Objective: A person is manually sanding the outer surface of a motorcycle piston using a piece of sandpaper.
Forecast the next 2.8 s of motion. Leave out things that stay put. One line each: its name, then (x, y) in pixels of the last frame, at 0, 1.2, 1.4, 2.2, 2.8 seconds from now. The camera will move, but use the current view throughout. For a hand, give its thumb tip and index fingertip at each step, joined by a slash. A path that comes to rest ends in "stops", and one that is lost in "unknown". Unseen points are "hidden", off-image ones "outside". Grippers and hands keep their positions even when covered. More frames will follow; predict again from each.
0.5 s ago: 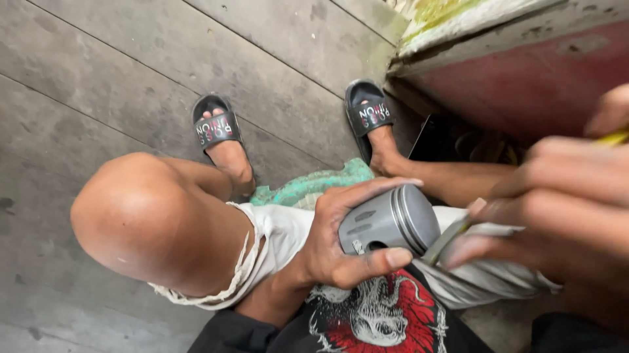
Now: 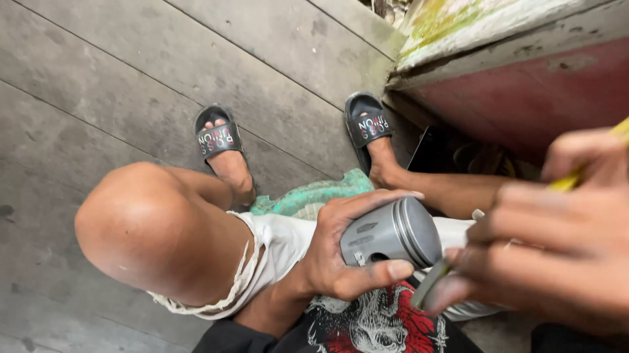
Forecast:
yellow stick tool wrapped with sandpaper: (432, 280) (444, 242) (445, 240) (424, 273) (421, 276)
right hand: (448, 264)/(461, 239) (441, 276)/(484, 251) (440, 274)/(480, 248) (420, 276)/(454, 242) (443, 275)/(471, 255)

